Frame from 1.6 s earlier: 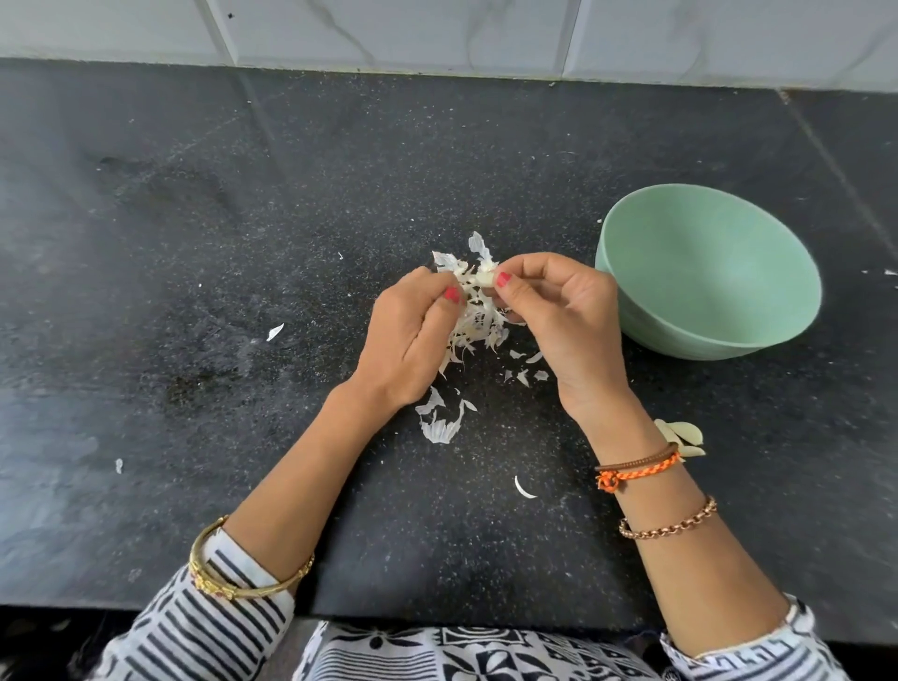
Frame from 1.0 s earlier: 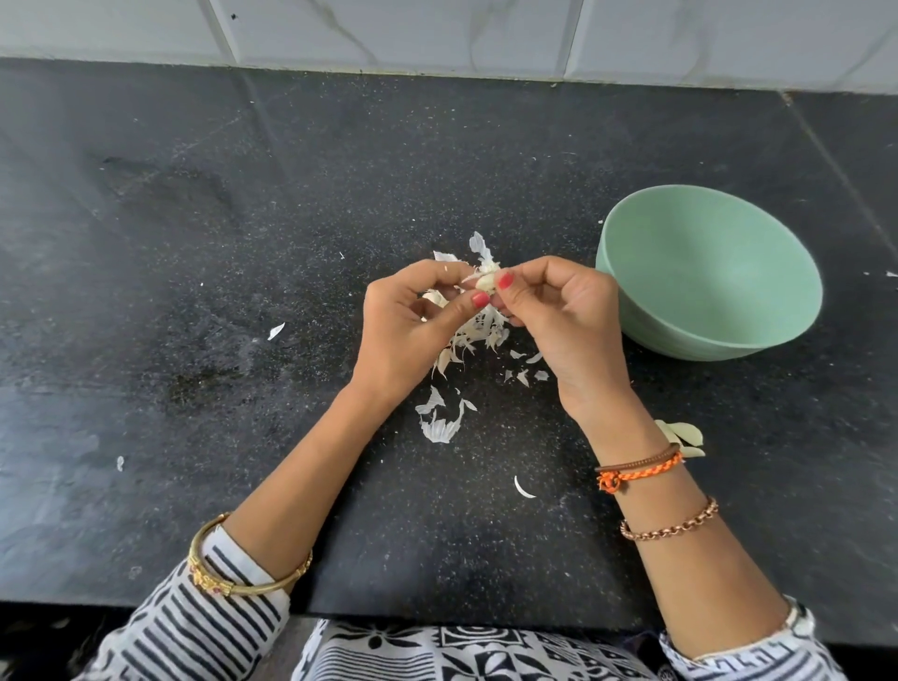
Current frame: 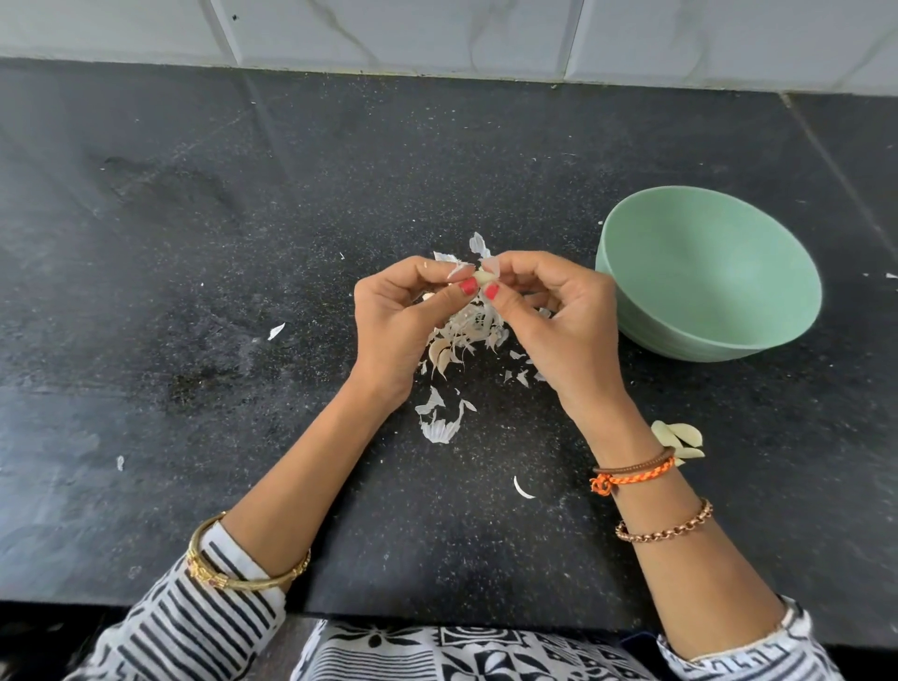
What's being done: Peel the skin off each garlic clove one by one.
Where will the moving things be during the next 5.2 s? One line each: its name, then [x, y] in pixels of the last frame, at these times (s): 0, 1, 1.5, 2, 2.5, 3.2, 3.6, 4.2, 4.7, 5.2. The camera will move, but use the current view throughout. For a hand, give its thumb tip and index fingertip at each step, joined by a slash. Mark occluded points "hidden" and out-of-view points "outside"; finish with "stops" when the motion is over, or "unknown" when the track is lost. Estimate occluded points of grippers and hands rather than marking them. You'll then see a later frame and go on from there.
small garlic clove: [484, 278] [494, 276] [453, 272] [462, 289] [496, 286] [500, 298] [489, 284] [568, 367] [658, 439] hidden
left hand: [474, 289]/[473, 278] [485, 284]/[483, 280] [440, 257]/[451, 269] [451, 260]/[453, 300] [451, 252]/[449, 317] [489, 291]/[492, 294] [482, 292]/[477, 289] [496, 303]/[516, 288] [506, 320]/[518, 313] [491, 309]/[503, 292]
right hand: [483, 280]/[480, 256] [493, 274]/[492, 267] [512, 265]/[500, 283] [470, 283]/[471, 281] [522, 257]/[517, 297] [513, 260]/[522, 316] [497, 254]/[482, 288] [578, 366]/[569, 358] [662, 429]/[648, 419] [647, 412]/[636, 418]

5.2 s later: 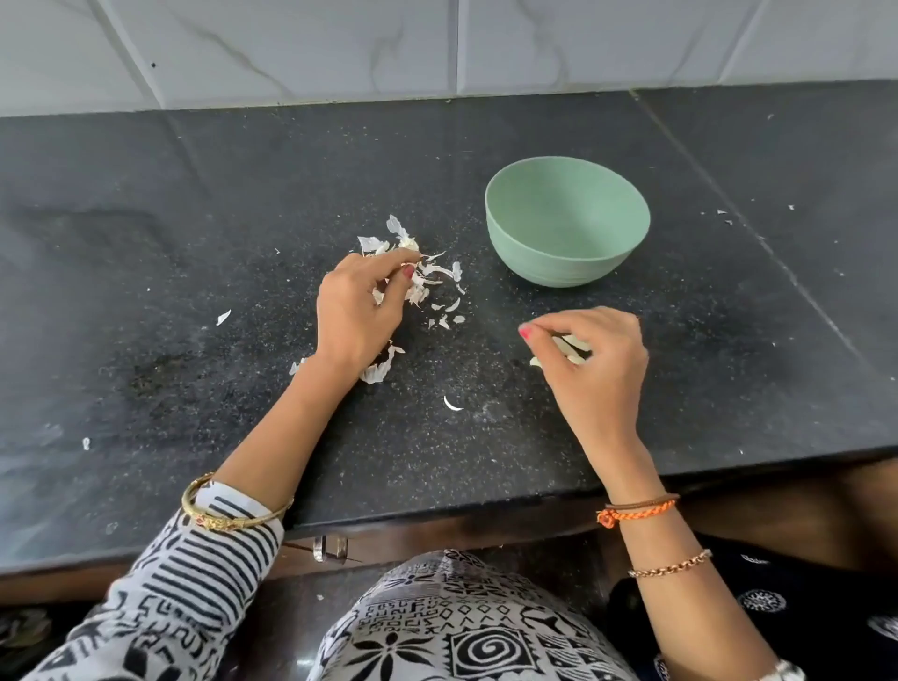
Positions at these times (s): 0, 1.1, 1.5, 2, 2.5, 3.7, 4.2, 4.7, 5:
slender garlic clove: hidden hidden [384, 262] [399, 235] [402, 246] [392, 247] [398, 233] stops
left hand: [404, 264]/[414, 251] [320, 262]/[345, 243] [313, 241]/[326, 216] [359, 216]/[367, 211] [391, 242]/[400, 242] [392, 260]/[389, 256] [370, 241]/[379, 238] [385, 233]/[388, 245] [394, 236]/[403, 234]
right hand: [530, 315]/[527, 327] [369, 317]/[365, 308] [388, 257]/[362, 257] [394, 243]/[385, 231] [415, 240]/[408, 231] [408, 250]/[401, 234] [393, 243]/[390, 220] [413, 241]/[403, 211] [410, 243]/[405, 215]

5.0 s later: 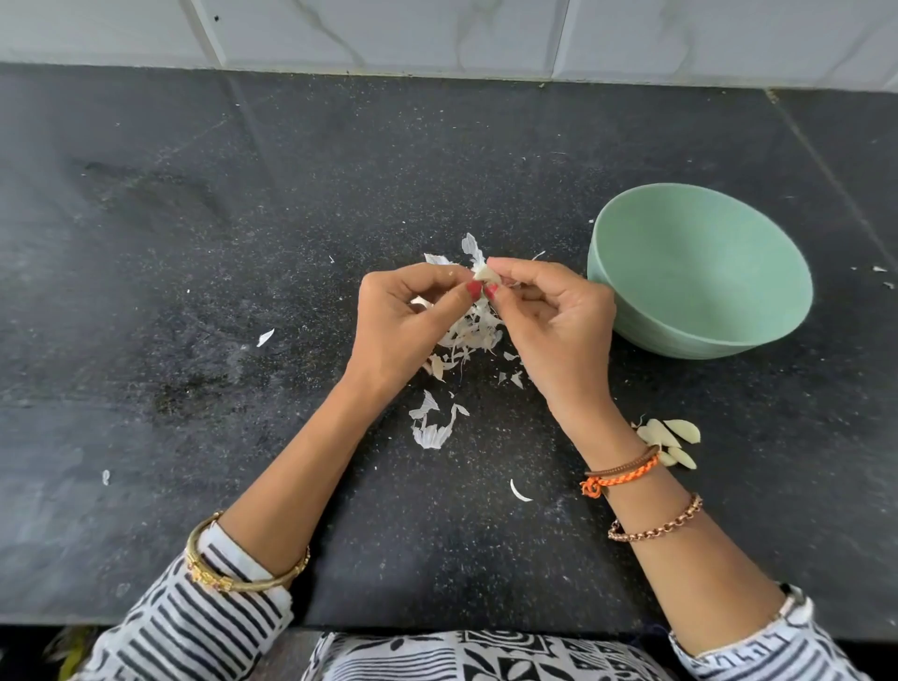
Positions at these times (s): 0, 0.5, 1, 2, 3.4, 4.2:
slender garlic clove: [485, 275] [484, 282] [481, 286] [480, 287] [482, 282] [473, 291]
left hand: [478, 279]/[486, 273] [468, 287]/[480, 287] [473, 291]/[479, 295] [471, 292]/[479, 308] [477, 275]/[473, 310] [464, 303]/[475, 316]
right hand: [493, 283]/[492, 249] [487, 285]/[493, 249] [479, 290]/[479, 265] [495, 289]/[481, 268] [486, 285]/[486, 251] [487, 293]/[476, 274]

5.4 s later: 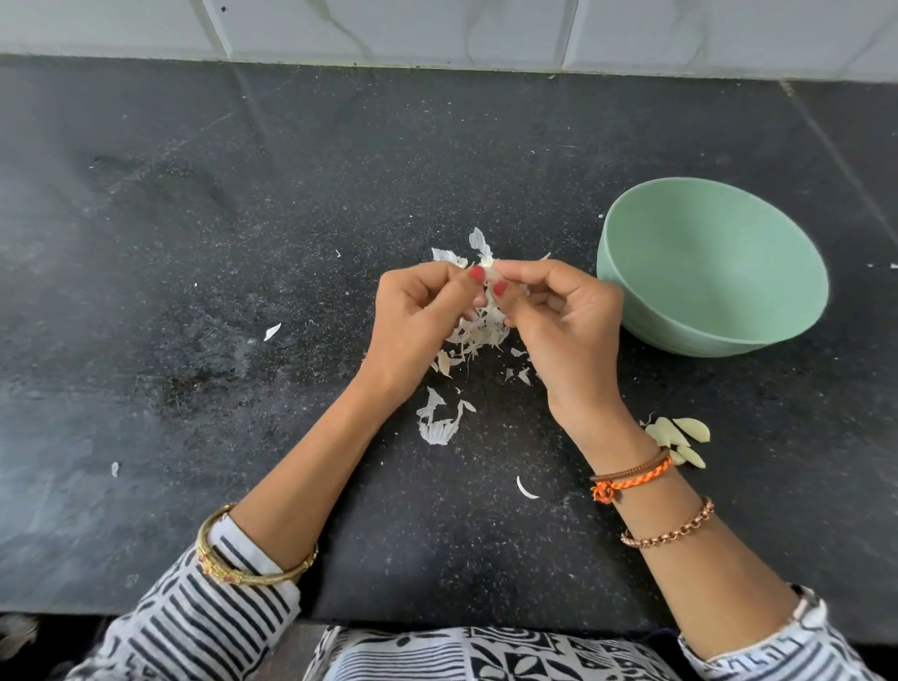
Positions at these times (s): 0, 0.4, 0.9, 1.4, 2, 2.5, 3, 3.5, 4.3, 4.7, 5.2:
slender garlic clove: [491, 278] [493, 275] [489, 283] [487, 294] [488, 293] [507, 264] [494, 278] [482, 294] [493, 291] [486, 301] [495, 285]
left hand: [486, 270]/[487, 305] [479, 278]/[493, 257] [481, 281]/[495, 284] [476, 296]/[486, 304] [478, 291]/[490, 289] [434, 272]/[434, 294] [491, 282]/[503, 279] [477, 300]/[480, 317] [483, 284]/[491, 283] [474, 303]/[472, 319] [468, 299]/[463, 317]
right hand: [491, 282]/[489, 260] [500, 280]/[499, 252] [498, 287]/[491, 263] [507, 293]/[490, 282] [507, 289]/[495, 278] [502, 269]/[501, 238] [504, 276]/[496, 259] [492, 288]/[480, 270] [505, 289]/[491, 272] [501, 297]/[488, 288] [508, 285]/[489, 266]

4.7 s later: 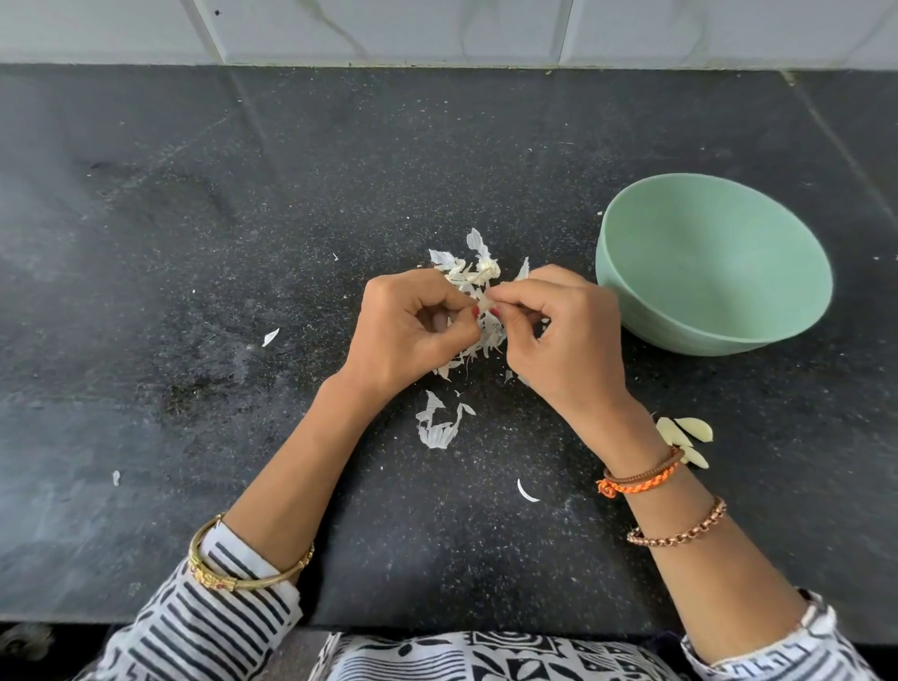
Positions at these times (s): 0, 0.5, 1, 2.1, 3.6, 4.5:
slender garlic clove: [484, 303] [493, 287] [489, 295] [490, 338] [487, 283] [476, 285]
left hand: [472, 305]/[470, 321] [466, 301]/[461, 319] [474, 288]/[481, 295] [450, 286]/[457, 294] [477, 284]/[482, 293] [467, 295]/[461, 313]
right hand: [499, 299]/[486, 289] [506, 286]/[486, 267] [495, 288]/[489, 280] [481, 321]/[480, 280] [504, 282]/[492, 270] [495, 285]/[481, 276]

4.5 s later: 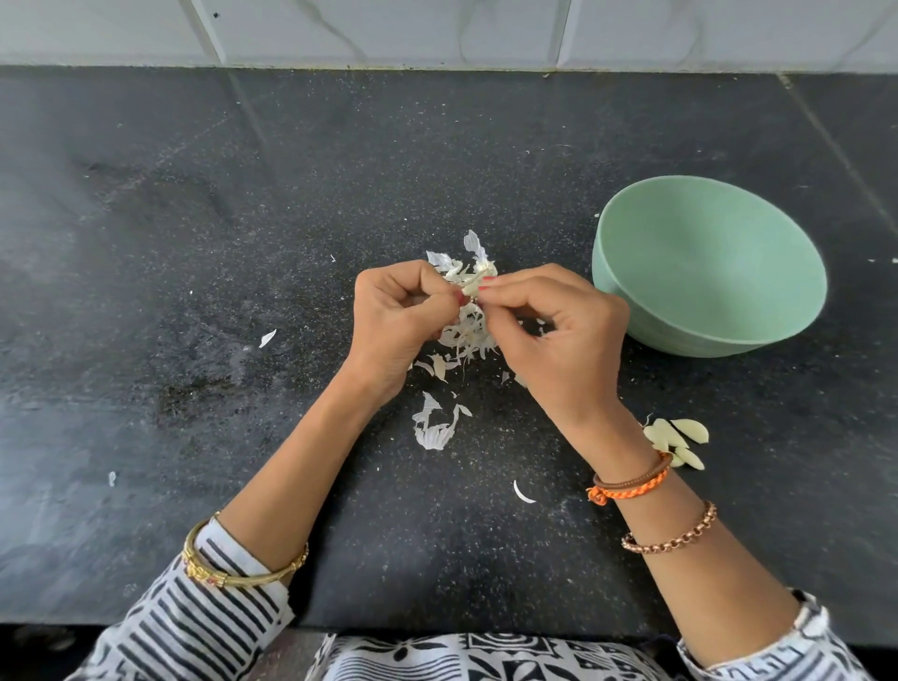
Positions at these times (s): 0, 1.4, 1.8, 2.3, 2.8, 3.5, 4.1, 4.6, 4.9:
slender garlic clove: [471, 286] [483, 283] [483, 286] [471, 290] [473, 287] [475, 290] [435, 263] [466, 280] [473, 296]
left hand: [463, 296]/[457, 315] [468, 266]/[473, 275] [466, 271]/[478, 273] [462, 267]/[475, 282] [461, 267]/[456, 278] [475, 269]/[480, 283] [420, 247]/[424, 265] [452, 255]/[451, 285] [467, 262]/[462, 300]
right hand: [491, 286]/[477, 278] [495, 288]/[489, 268] [496, 287]/[490, 271] [475, 298]/[477, 281] [479, 290]/[481, 270] [479, 296]/[488, 282] [486, 288]/[479, 272] [488, 285]/[482, 256] [479, 288]/[475, 298]

